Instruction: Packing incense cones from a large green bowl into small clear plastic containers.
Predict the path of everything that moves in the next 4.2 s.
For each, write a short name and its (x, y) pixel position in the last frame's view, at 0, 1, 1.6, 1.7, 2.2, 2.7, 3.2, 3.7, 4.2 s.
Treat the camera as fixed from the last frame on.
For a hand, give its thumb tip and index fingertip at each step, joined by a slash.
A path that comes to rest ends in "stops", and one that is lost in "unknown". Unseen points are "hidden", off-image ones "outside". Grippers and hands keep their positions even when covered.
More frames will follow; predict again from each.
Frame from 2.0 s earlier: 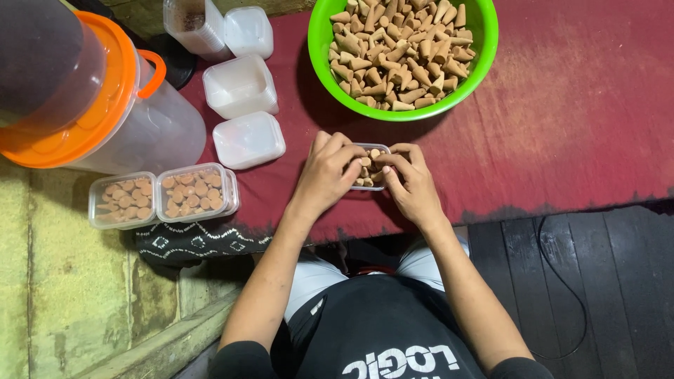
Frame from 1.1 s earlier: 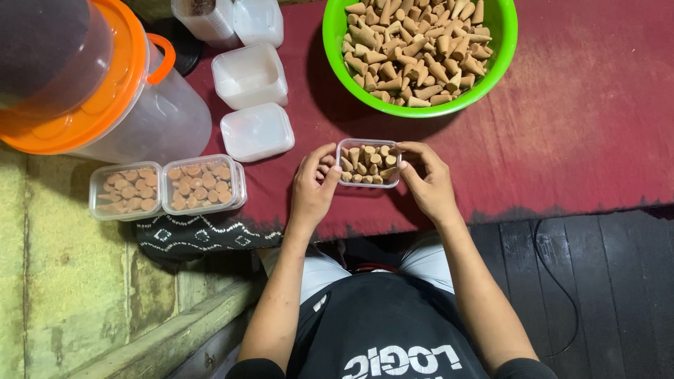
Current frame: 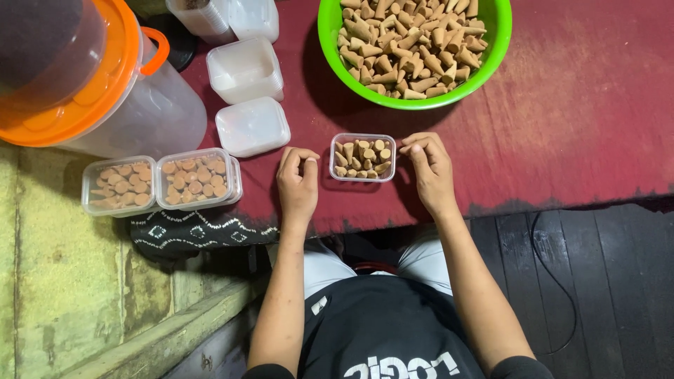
tan incense cone: hidden hidden hidden hidden (412, 28) (414, 10) (374, 100) (354, 149) hidden
left hand: (310, 160)/(316, 163) (310, 162)/(316, 154) (360, 92)/(360, 99) (383, 55)/(385, 58) (405, 29)/(405, 32) (418, 7)/(413, 9) (370, 99)/(363, 96) (352, 148)/(347, 144) (355, 150)/(355, 151)
right hand: (413, 143)/(404, 150) (408, 151)/(400, 147) (435, 98)/(432, 85) (440, 63)/(438, 50) (425, 45)/(431, 42) (431, 36)/(429, 31) (381, 111)/(375, 106) (373, 151)/(370, 133) (371, 152)/(366, 131)

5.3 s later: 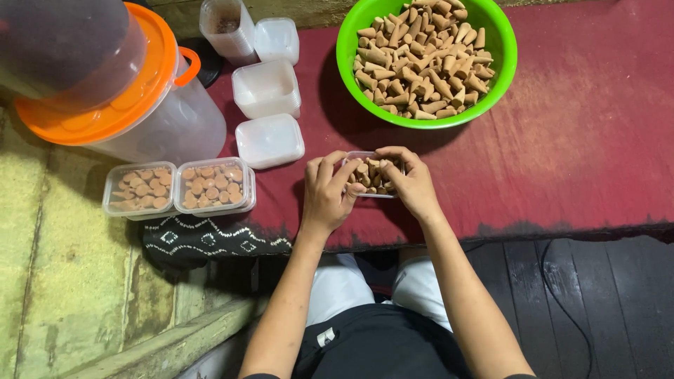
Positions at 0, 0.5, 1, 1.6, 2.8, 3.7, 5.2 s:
left hand: (365, 189)/(359, 162) (364, 186)/(357, 169) (346, 173)/(349, 174) (347, 180)/(357, 171) (358, 187)/(356, 184) (359, 183)/(359, 177) (330, 166)/(331, 176)
right hand: (377, 166)/(373, 151) (386, 165)/(379, 151) (403, 158)/(395, 146) (397, 161)/(391, 150) (398, 162)/(392, 151) (397, 161)/(390, 152) (414, 154)/(408, 157)

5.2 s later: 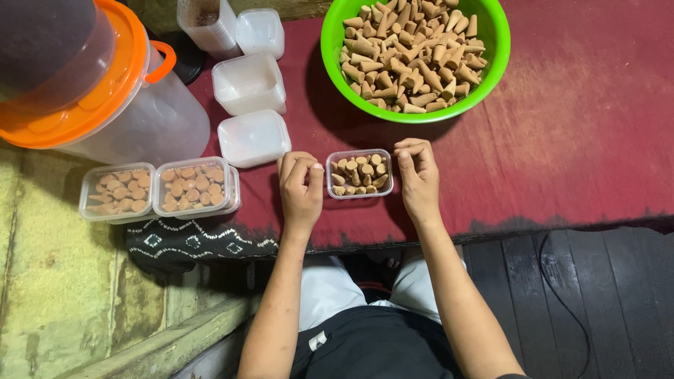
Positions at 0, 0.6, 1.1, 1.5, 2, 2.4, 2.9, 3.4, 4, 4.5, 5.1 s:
tan incense cone: hidden hidden hidden (357, 59) (343, 133) (337, 166) (346, 169) hidden hidden hidden hidden
left hand: (316, 164)/(318, 175) (336, 124)/(342, 125) (352, 63)/(352, 56) (353, 58)/(348, 54) (338, 138)/(342, 126) (332, 166)/(337, 159) (339, 178)/(342, 173) (329, 174)/(334, 172) (305, 164)/(310, 174) (311, 169)/(315, 180) (316, 170)/(319, 177)
right hand: (403, 150)/(397, 154) (421, 123)/(416, 115) (383, 74)/(377, 71) (371, 73)/(366, 49) (353, 144)/(348, 137) (355, 171)/(350, 164) (364, 173)/(356, 168) (375, 174)/(363, 165) (400, 158)/(396, 145) (393, 161)/(389, 153) (393, 161)/(388, 156)

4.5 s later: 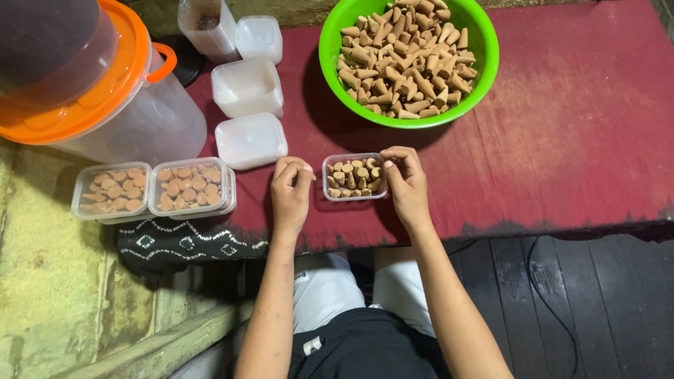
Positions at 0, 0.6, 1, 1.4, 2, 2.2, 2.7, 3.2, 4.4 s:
left hand: (308, 170)/(311, 180) (312, 171)/(315, 177) (310, 171)/(313, 176) (309, 170)/(313, 176) (309, 162)/(316, 175) (309, 163)/(316, 175) (311, 162)/(308, 174) (394, 119)/(388, 122) (412, 115)/(404, 114)
right hand: (388, 163)/(383, 155) (388, 163)/(383, 158) (388, 163)/(382, 158) (389, 163)/(383, 158) (390, 165)/(383, 159) (390, 164)/(384, 158) (416, 150)/(393, 161) (433, 125)/(433, 123) (422, 136)/(421, 119)

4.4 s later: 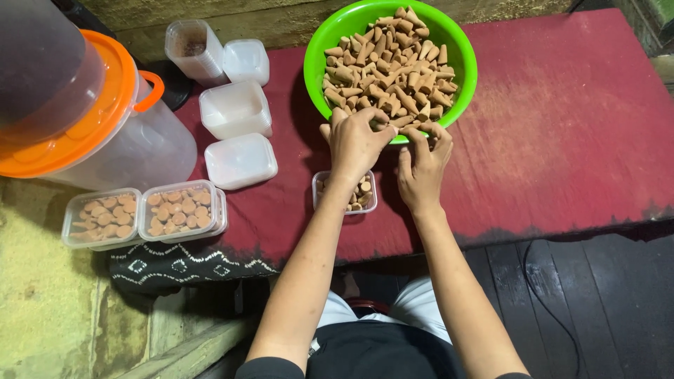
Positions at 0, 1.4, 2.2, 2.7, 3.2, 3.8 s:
tan incense cone: (396, 128) (348, 169) (347, 181) (352, 185) stops
left hand: (394, 127)/(387, 126) (351, 158)/(351, 154) (345, 186)/(340, 187) (347, 188)/(343, 187) (344, 189)/(343, 189) (354, 196)/(351, 186)
right hand: (405, 147)/(403, 131) (378, 189)/(360, 181) (364, 193)/(355, 185) (367, 189)/(359, 186) (370, 187)/(361, 186) (378, 184)/(367, 183)

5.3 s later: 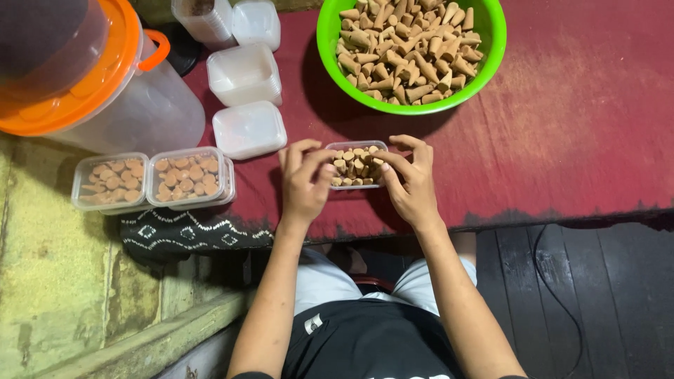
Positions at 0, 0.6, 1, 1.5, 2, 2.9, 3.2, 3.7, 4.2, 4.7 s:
tan incense cone: hidden hidden hidden hidden hidden hidden hidden outside (390, 65) (358, 143)
left hand: (331, 163)/(334, 154) (363, 206)/(357, 170) (317, 154)/(315, 145) (310, 159)/(312, 162) (309, 158)/(312, 160) (367, 29)/(369, 33) (381, 39)/(379, 38) (397, 4)/outside (382, 58)/(385, 48) (354, 144)/(354, 131)
right hand: (384, 162)/(374, 154) (379, 164)/(372, 157) (394, 158)/(386, 143) (399, 155)/(389, 143) (407, 158)/(394, 145) (439, 13)/(424, 7) (419, 28)/(410, 27) (420, 18)/(412, 14) (389, 74)/(389, 57) (368, 153)/(358, 142)

